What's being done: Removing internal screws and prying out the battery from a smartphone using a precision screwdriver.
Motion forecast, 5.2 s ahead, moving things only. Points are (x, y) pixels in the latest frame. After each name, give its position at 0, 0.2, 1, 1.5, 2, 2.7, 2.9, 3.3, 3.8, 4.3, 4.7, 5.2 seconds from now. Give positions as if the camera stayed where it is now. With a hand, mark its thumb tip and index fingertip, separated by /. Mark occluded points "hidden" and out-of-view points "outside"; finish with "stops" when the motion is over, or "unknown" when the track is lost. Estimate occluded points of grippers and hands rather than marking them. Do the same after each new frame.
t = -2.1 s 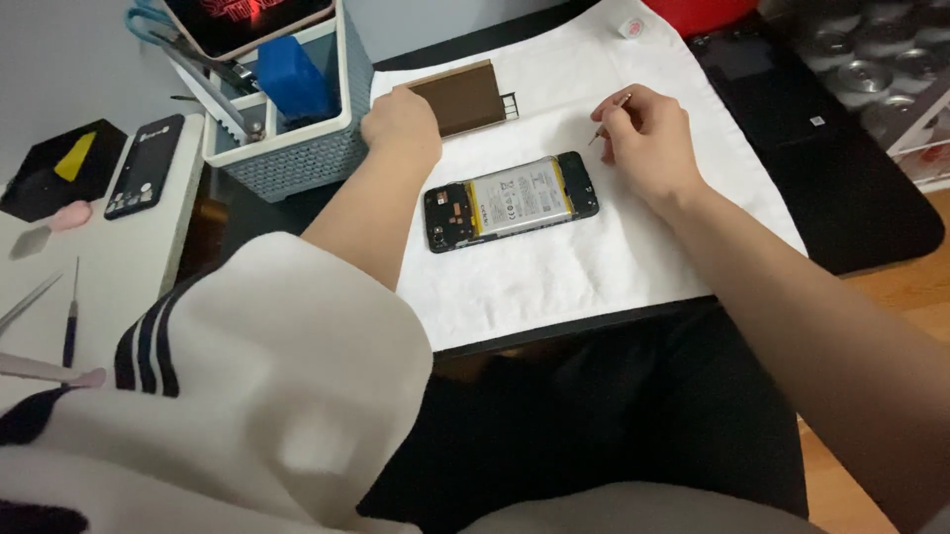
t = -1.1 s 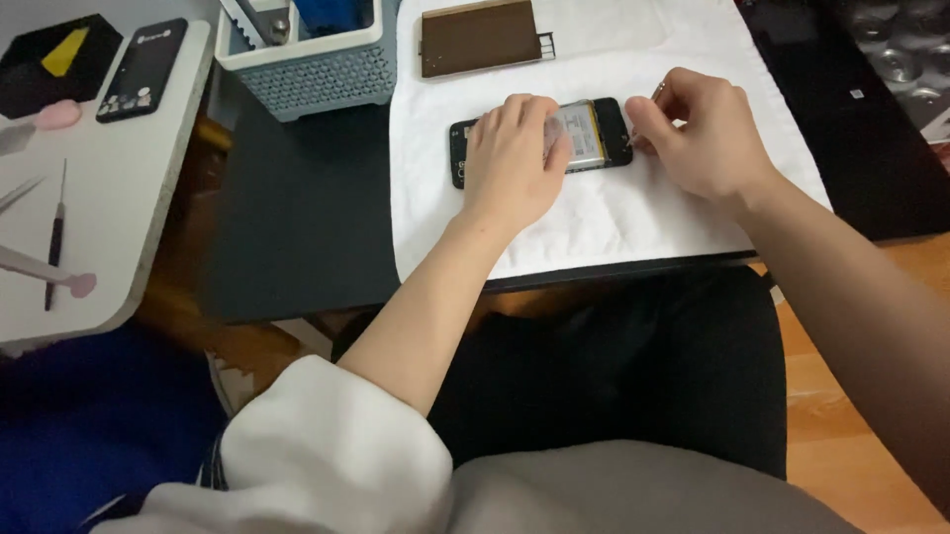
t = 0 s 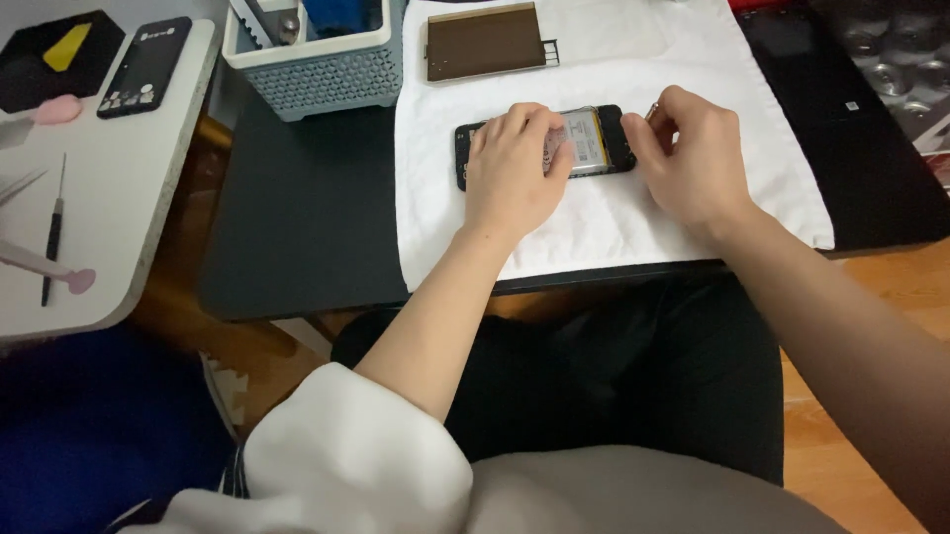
small silver precision screwdriver: (646, 123) (650, 126) (642, 124) (647, 126) (650, 127) (639, 130) (632, 130) (636, 126) (626, 124) (617, 131) (614, 130) (621, 138)
right hand: (633, 118)/(655, 144) (641, 121)/(661, 150) (631, 119)/(655, 148) (639, 120)/(650, 146) (638, 118)/(650, 149) (633, 125)/(651, 147) (624, 132)/(645, 139) (626, 131)/(637, 139) (622, 119)/(652, 129) (611, 151)/(627, 138) (626, 138)/(611, 116) (611, 152)/(626, 149)

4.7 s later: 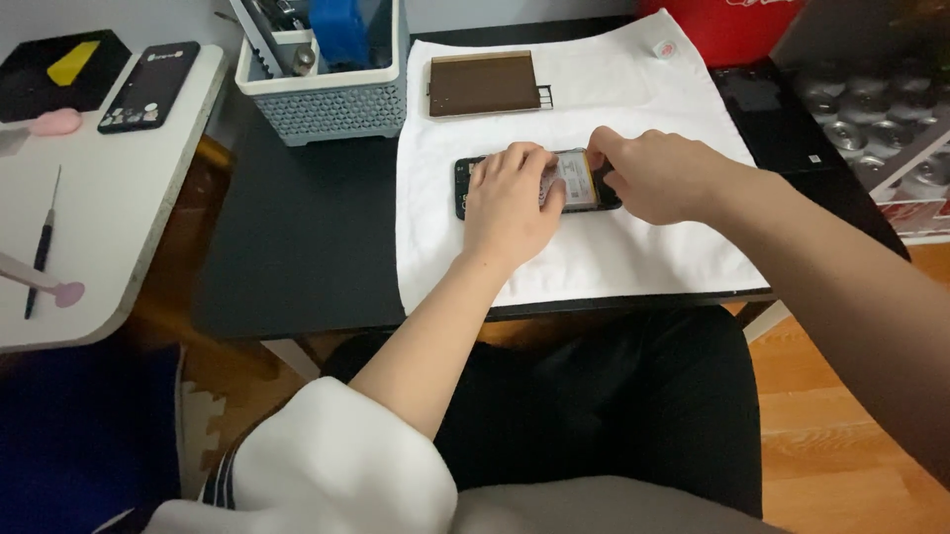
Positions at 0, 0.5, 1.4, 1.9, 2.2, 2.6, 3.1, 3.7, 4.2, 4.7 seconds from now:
small silver precision screwdriver: (607, 169) (613, 177) (641, 178) (669, 164) (673, 165) (671, 167) (672, 167) (673, 168) (665, 168) (672, 169)
left hand: (560, 183)/(552, 167) (559, 184)/(553, 167) (595, 193)/(603, 191) (600, 184)/(613, 183) (619, 175)/(626, 188) (615, 189)/(617, 194) (614, 187)/(614, 180) (612, 199)/(614, 181) (600, 186)/(601, 168) (454, 97)/(448, 74)
right hand: (618, 177)/(604, 157) (604, 189)/(618, 187) (645, 184)/(631, 190) (655, 167)/(656, 166) (652, 174)/(648, 166) (653, 173)/(651, 166) (651, 176)/(648, 166) (651, 176)/(650, 166) (653, 178)/(649, 170) (661, 175)/(657, 171)

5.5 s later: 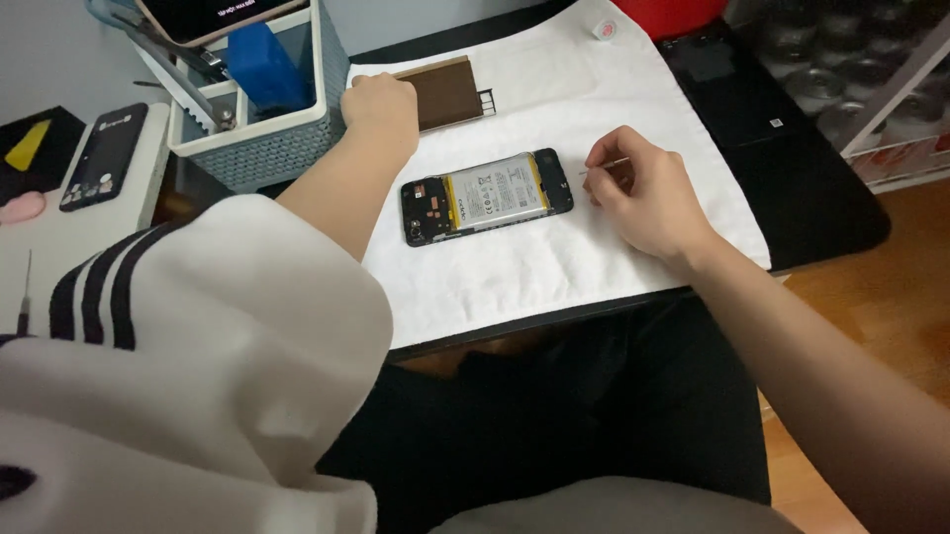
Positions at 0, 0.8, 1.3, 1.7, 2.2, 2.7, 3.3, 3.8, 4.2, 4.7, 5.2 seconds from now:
small silver precision screwdriver: (606, 165) (564, 166) (564, 186) (564, 184) (555, 186) (564, 185) (554, 187) (550, 179) (550, 196) (557, 188) (548, 190)
left hand: (395, 136)/(395, 111) (394, 198)/(398, 186) (420, 222)/(427, 179) (390, 230)/(403, 178) (387, 232)/(393, 176) (386, 228)/(396, 178) (400, 223)/(406, 183) (421, 212)/(419, 185) stops
right hand: (597, 173)/(592, 172) (553, 167)/(553, 177) (552, 178)/(571, 201) (550, 176)/(569, 197) (543, 179)/(571, 195) (553, 178)/(571, 196) (544, 186)/(570, 198) (551, 190)/(564, 196) (547, 208)/(550, 210) (532, 162)/(585, 182) (533, 186)/(565, 179)

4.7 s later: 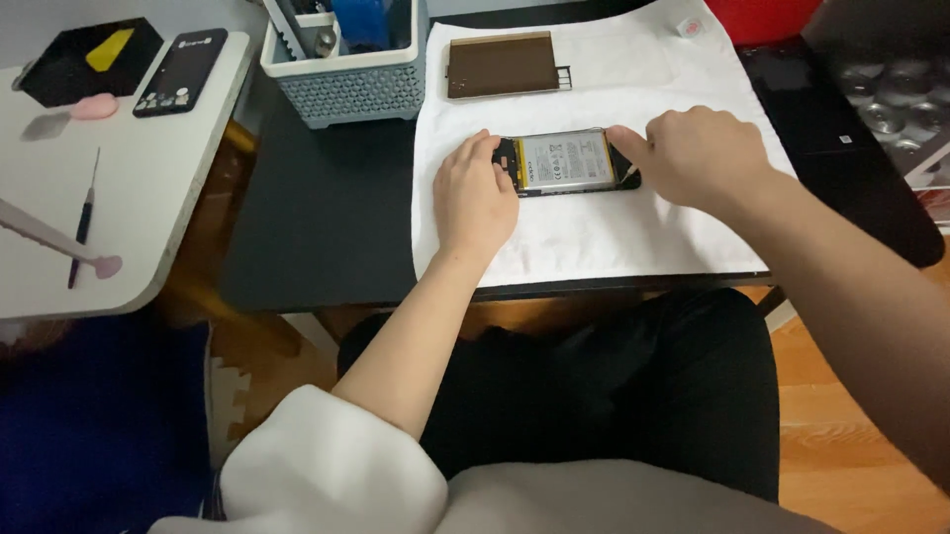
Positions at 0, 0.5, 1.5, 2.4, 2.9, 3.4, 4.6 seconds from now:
small silver precision screwdriver: (635, 162) (624, 164) (615, 154) (613, 149) (617, 154) (629, 163) (679, 139)
left hand: (496, 166)/(498, 142) (495, 166)/(497, 141) (495, 166)/(497, 142) (494, 169)/(496, 142) (496, 168)/(496, 142) (494, 168)/(496, 142) (554, 161)/(553, 153)
right hand: (619, 130)/(660, 162) (611, 157)/(642, 155) (624, 160)/(617, 140) (614, 152)/(608, 135) (622, 160)/(608, 145) (626, 146)/(635, 151) (671, 120)/(669, 148)

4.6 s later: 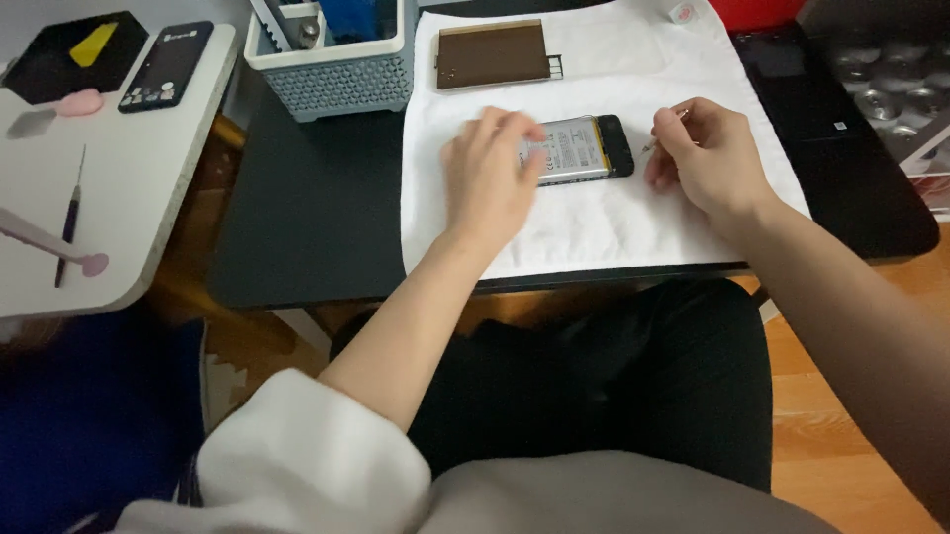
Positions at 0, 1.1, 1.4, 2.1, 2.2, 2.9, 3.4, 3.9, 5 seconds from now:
left hand: (541, 153)/(540, 144) (604, 163)/(609, 155) (599, 161)/(606, 156) (601, 160)/(606, 155) (611, 161)/(609, 154) (604, 166)/(612, 160) (604, 172)/(603, 164) (603, 171)/(608, 157) (596, 165)/(611, 155)
right hand: (658, 109)/(657, 138) (650, 128)/(643, 150) stops

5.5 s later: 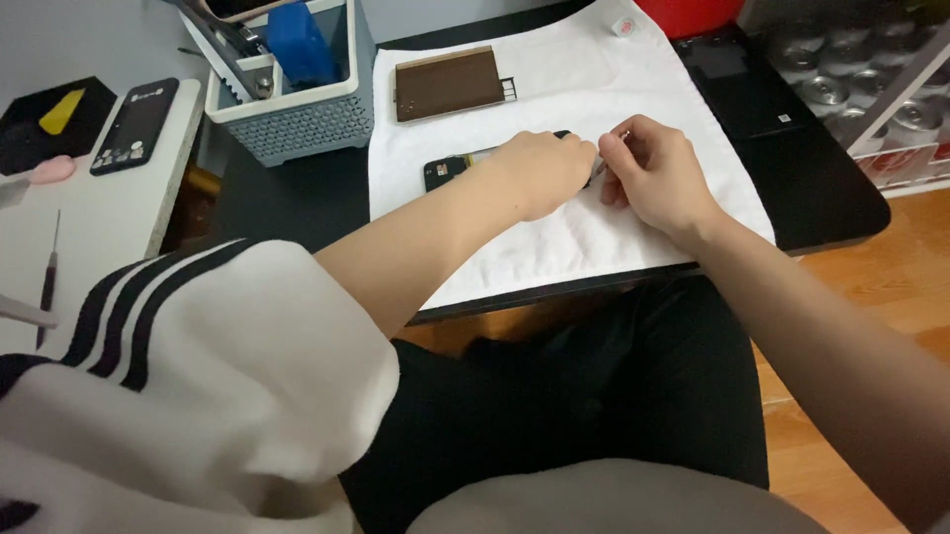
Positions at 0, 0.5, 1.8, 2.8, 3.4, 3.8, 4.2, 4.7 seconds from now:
small silver precision screwdriver: (610, 154) (594, 153) (580, 156) (610, 144) (593, 136) (549, 120) (552, 129) (487, 139)
left hand: (559, 177)/(570, 172) (478, 151)/(481, 142) (452, 176)/(448, 156) (573, 168)/(567, 178) (517, 150)/(532, 134) (410, 118)/(415, 50) (407, 106)/(409, 67) (386, 151)/(403, 137)
right hand: (602, 136)/(599, 160) (583, 139)/(597, 159) (572, 151)/(583, 161) (619, 141)/(603, 133) (603, 127)/(593, 127) (550, 112)/(540, 119) (547, 122)/(541, 131) (473, 143)/(485, 152)

